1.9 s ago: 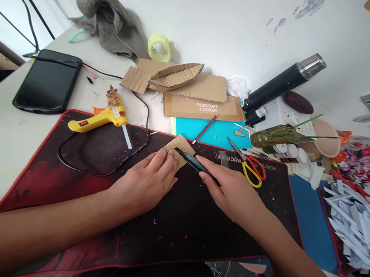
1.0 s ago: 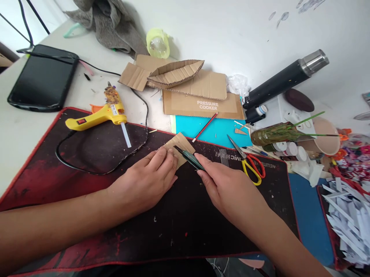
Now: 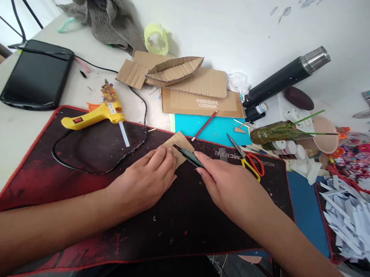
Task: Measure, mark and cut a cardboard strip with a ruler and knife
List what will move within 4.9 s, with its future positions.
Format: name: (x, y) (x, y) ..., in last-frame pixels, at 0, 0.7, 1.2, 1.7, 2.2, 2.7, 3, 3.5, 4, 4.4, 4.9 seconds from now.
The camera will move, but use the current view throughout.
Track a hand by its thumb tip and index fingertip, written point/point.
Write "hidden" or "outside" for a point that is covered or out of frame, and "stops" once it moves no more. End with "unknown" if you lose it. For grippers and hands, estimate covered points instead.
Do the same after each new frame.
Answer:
dark green utility knife: (190, 158) (190, 156) (189, 156) (188, 157) (188, 156) (189, 158) (190, 159) (193, 163) (196, 165) stops
right hand: (200, 169)/(193, 153) (200, 168)/(192, 152) (201, 170)/(192, 154) (206, 175)/(194, 157) (204, 173)/(195, 156) (206, 177)/(196, 158) (207, 179)/(197, 158) (213, 187)/(201, 163) (211, 184)/(202, 165) (212, 186)/(203, 164) (218, 189)/(203, 164)

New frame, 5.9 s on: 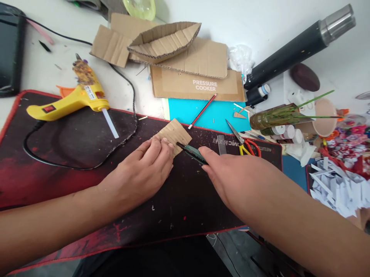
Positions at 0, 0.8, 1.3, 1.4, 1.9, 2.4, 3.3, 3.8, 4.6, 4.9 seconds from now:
dark green utility knife: (194, 154) (199, 153) (191, 149) (190, 149) (188, 148) (188, 148) (189, 148) (187, 147) (184, 145) (185, 145)
right hand: (217, 174)/(202, 151) (211, 170)/(203, 152) (201, 163)/(194, 147) (200, 162)/(193, 146) (198, 160)/(192, 145) (198, 161)/(192, 145) (198, 160)/(192, 145) (197, 160)/(191, 144) (199, 159)/(194, 146) (199, 160)/(193, 146)

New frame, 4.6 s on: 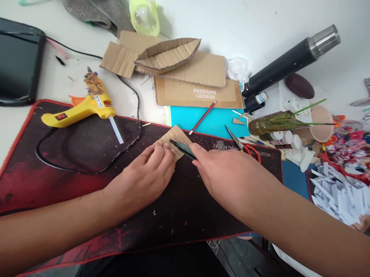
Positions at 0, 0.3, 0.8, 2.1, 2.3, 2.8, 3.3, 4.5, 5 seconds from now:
dark green utility knife: (186, 150) (186, 150) (186, 151) (190, 156) (192, 157) (193, 159) (190, 158) (189, 151) (184, 149)
right hand: (200, 163)/(195, 151) (200, 164)/(194, 151) (201, 166)/(193, 152) (210, 176)/(197, 154) (211, 177)/(199, 154) (213, 182)/(200, 158) (208, 175)/(199, 158) (199, 163)/(193, 149) (199, 164)/(193, 151)

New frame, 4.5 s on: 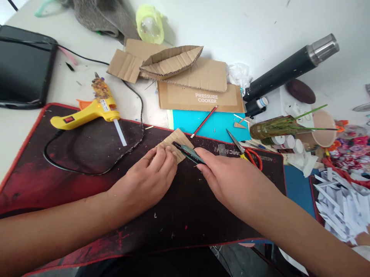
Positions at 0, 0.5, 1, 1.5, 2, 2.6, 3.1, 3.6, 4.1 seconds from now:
dark green utility knife: (191, 154) (185, 152) (191, 157) (193, 160) (200, 158) (204, 140) (208, 140) (209, 144) (246, 150)
small rectangular cardboard piece: (172, 145) (172, 146) (172, 146) (173, 146) (171, 147) (171, 162) (179, 171) (179, 172) (181, 178)
left hand: (169, 172)/(175, 154) (167, 171)/(175, 154) (168, 171)/(176, 155) (167, 171)/(176, 155) (169, 171)/(175, 155) (176, 180)/(175, 156) (178, 197)/(180, 172) (179, 199)/(179, 174) (191, 164)/(186, 158)
right hand: (200, 166)/(194, 153) (200, 167)/(195, 154) (211, 174)/(199, 158) (213, 178)/(202, 163) (210, 170)/(202, 155) (209, 150)/(201, 137) (210, 149)/(203, 138) (210, 154)/(204, 141) (246, 162)/(234, 159)

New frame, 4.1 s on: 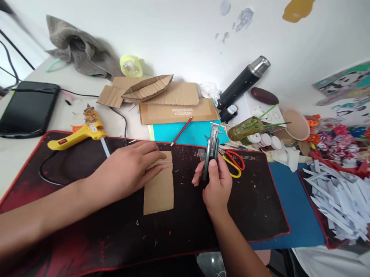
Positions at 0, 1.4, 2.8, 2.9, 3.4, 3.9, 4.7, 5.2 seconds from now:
dark green utility knife: (212, 149) (213, 168) (180, 151) stops
clear plastic ruler: (201, 154) (163, 183) (156, 186) (156, 186) (157, 186) (160, 190) (162, 192) (150, 191)
left hand: (164, 166)/(164, 163) (160, 164)/(156, 174) (155, 204)/(163, 192) (155, 204)/(165, 190) (157, 198)/(163, 178) (159, 203)/(168, 179) (158, 221)/(169, 183) unknown
right hand: (213, 159)/(205, 158) (211, 180)/(204, 178) (177, 160)/(177, 159) (177, 161)/(177, 159) stops

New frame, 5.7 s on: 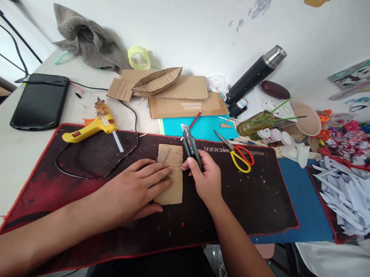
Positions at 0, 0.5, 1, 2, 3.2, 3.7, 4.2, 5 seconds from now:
dark green utility knife: (191, 146) (197, 144) (196, 154) (201, 171) (195, 172) (193, 170) (194, 172) (189, 142)
small rectangular cardboard piece: (169, 175) (166, 176) (169, 167) (174, 165) (175, 164) (174, 164) (174, 165) (171, 169)
clear plastic ruler: (151, 183) (153, 162) (140, 161) (161, 159) (162, 159) (162, 159) (162, 159) (157, 202)
left hand: (165, 206)/(175, 183) (150, 196)/(168, 188) (148, 182)/(172, 179) (170, 180)/(174, 167) (170, 180)/(175, 167) (169, 180)/(175, 167) (169, 180)/(176, 168) (168, 188)/(174, 170)
right hand: (188, 157)/(187, 155) (193, 155)/(193, 154) (194, 163)/(192, 162) (203, 180)/(198, 165) (200, 182)/(195, 166) (199, 183)/(194, 166) (200, 184)/(195, 168) (190, 150)/(187, 138)

